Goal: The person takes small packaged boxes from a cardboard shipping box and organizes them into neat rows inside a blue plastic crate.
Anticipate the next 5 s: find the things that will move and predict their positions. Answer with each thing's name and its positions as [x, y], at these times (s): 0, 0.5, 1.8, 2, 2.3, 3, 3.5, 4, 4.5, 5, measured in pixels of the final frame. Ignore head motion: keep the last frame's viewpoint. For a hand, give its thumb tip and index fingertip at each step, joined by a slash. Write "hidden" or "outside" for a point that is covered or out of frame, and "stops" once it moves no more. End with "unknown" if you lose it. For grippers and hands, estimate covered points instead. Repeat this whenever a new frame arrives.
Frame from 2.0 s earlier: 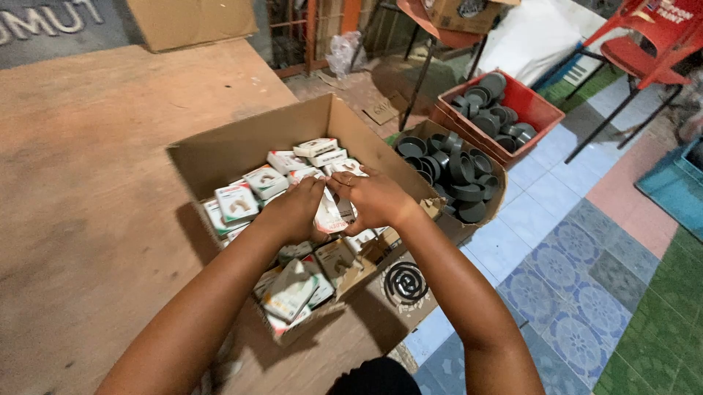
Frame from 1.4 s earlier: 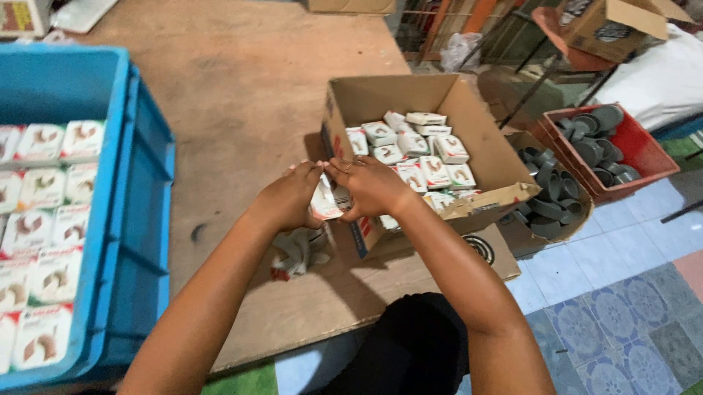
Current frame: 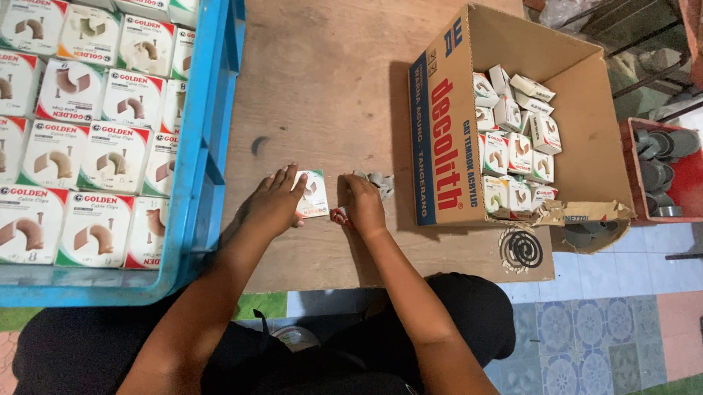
grey work glove: [376, 187] [381, 188] [356, 191] stops
left hand: [300, 222]/[306, 175] [300, 222]/[303, 183] [301, 221]/[305, 182] [300, 221]/[305, 183] [300, 223]/[303, 178] [300, 225]/[296, 161] [299, 222]/[293, 160] [298, 226]/[298, 165] [302, 221]/[300, 171] [300, 222]/[299, 172]
right hand: [349, 191]/[345, 178] [359, 184]/[353, 174] [316, 198]/[306, 199] [313, 208]/[304, 213] [313, 209]/[304, 209] [303, 247]/[308, 204] [292, 235]/[311, 184] [288, 210]/[316, 160] [294, 218]/[325, 168] [303, 236]/[326, 188]

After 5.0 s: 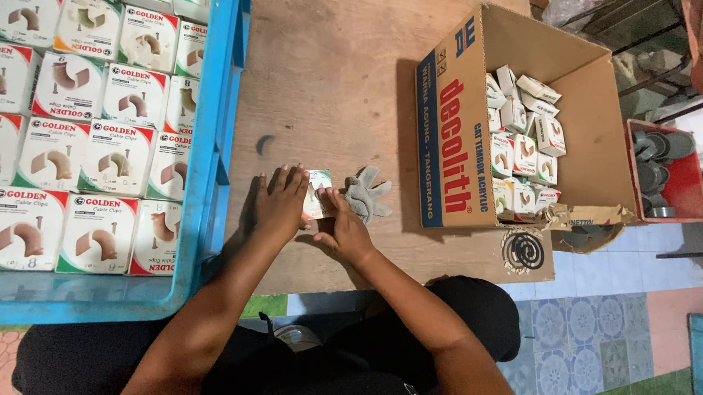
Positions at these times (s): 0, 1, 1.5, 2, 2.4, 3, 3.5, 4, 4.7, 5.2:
left hand: [307, 224]/[307, 173] [311, 229]/[308, 175] [301, 222]/[300, 161] [302, 219]/[305, 161] [308, 225]/[306, 171] [306, 220]/[308, 173] [307, 222]/[307, 171] [306, 221]/[308, 170] [305, 220]/[306, 169] [310, 214]/[304, 165]
right hand: [311, 239]/[335, 190] [316, 244]/[319, 199] [296, 220]/[316, 167] [297, 221]/[320, 170] [303, 214]/[331, 165] [306, 224]/[332, 173] [307, 207]/[333, 160] [306, 228]/[328, 180] [302, 229]/[316, 181] [298, 225]/[317, 178]

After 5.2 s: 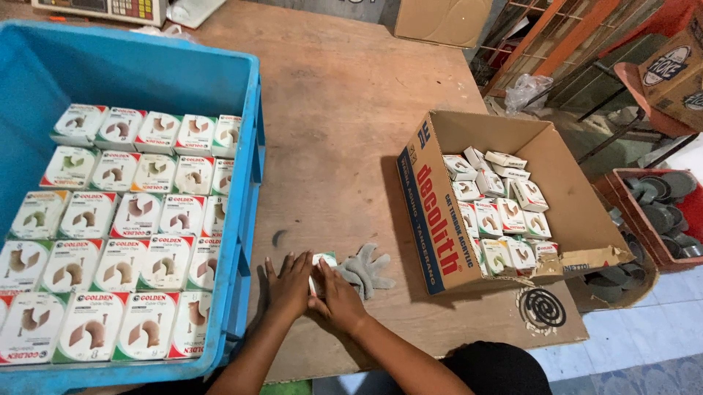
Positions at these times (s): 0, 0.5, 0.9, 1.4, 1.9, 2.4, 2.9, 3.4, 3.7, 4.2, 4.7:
left hand: [319, 294]/[309, 252] [315, 294]/[310, 252] [313, 293]/[309, 252] [322, 307]/[312, 254] [316, 292]/[312, 257] [321, 308]/[311, 257] [319, 302]/[311, 255] [320, 302]/[311, 253] [316, 302]/[311, 253] [313, 302]/[310, 249] [318, 307]/[312, 254]
right hand: [307, 303]/[321, 261] [308, 305]/[324, 259] [309, 297]/[328, 253] [309, 284]/[331, 244] [307, 300]/[326, 258] [324, 316]/[332, 268] [318, 305]/[331, 266] [308, 320]/[319, 283] [308, 305]/[322, 271] [300, 308]/[319, 258] [320, 283]/[343, 245]

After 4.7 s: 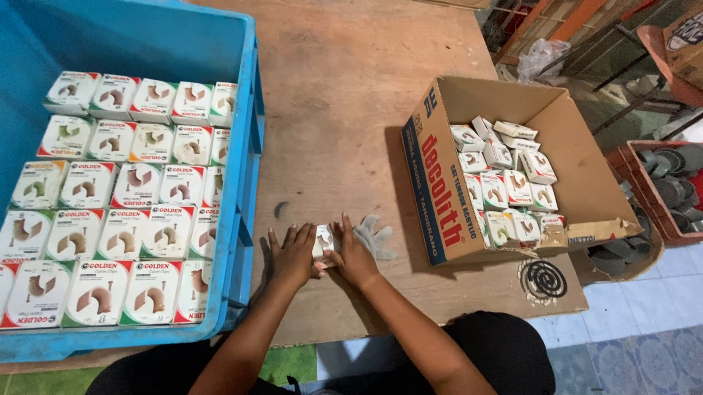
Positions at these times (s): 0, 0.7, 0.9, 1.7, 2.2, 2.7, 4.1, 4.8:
small white cable clip box: [323, 245] [327, 247] [326, 245] [325, 247] [328, 242] [327, 227] [323, 246] [325, 249]
left hand: [320, 274]/[314, 223] [322, 273]/[315, 227] [317, 270]/[313, 225] [323, 273]/[317, 228] [320, 266]/[321, 222] [327, 245]/[323, 215] [323, 274]/[325, 252] [326, 273]/[326, 253]
right hand: [322, 251]/[345, 215] [324, 294]/[334, 253] [315, 288]/[323, 246] [326, 268]/[327, 223] [334, 266]/[329, 220] [331, 252]/[332, 212] [337, 265]/[333, 256] [354, 241]/[353, 238]

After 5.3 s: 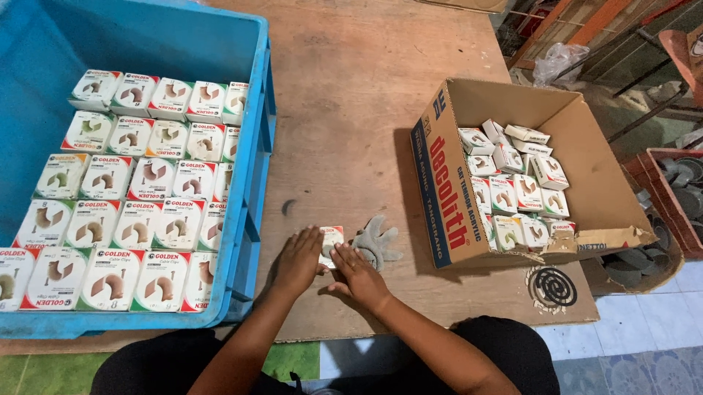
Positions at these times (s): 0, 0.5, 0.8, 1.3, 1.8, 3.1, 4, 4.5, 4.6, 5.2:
left hand: [327, 268]/[322, 236] [327, 269]/[321, 232] [324, 267]/[321, 232] [320, 266]/[322, 218] [320, 264]/[320, 216] [326, 271]/[317, 225] [327, 275]/[319, 227] [320, 266]/[317, 224] stops
right hand: [328, 286]/[331, 251] [324, 290]/[333, 246] [311, 281]/[327, 239] [308, 276]/[315, 241] [312, 261]/[318, 235] [317, 282]/[316, 260] [322, 279]/[322, 261] [318, 259]/[324, 234] [317, 248]/[327, 226] [310, 271]/[329, 237]

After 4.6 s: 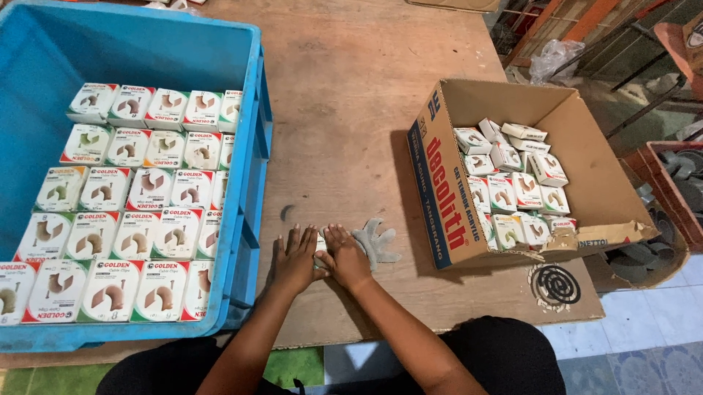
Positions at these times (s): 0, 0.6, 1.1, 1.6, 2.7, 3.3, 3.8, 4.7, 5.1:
right hand: [317, 253]/[326, 231] [310, 277]/[328, 242] [319, 279]/[323, 250] [311, 280]/[313, 254] [304, 269]/[312, 241] [322, 256]/[331, 230] [321, 277]/[327, 244] [310, 263]/[316, 239] [311, 269]/[321, 240]

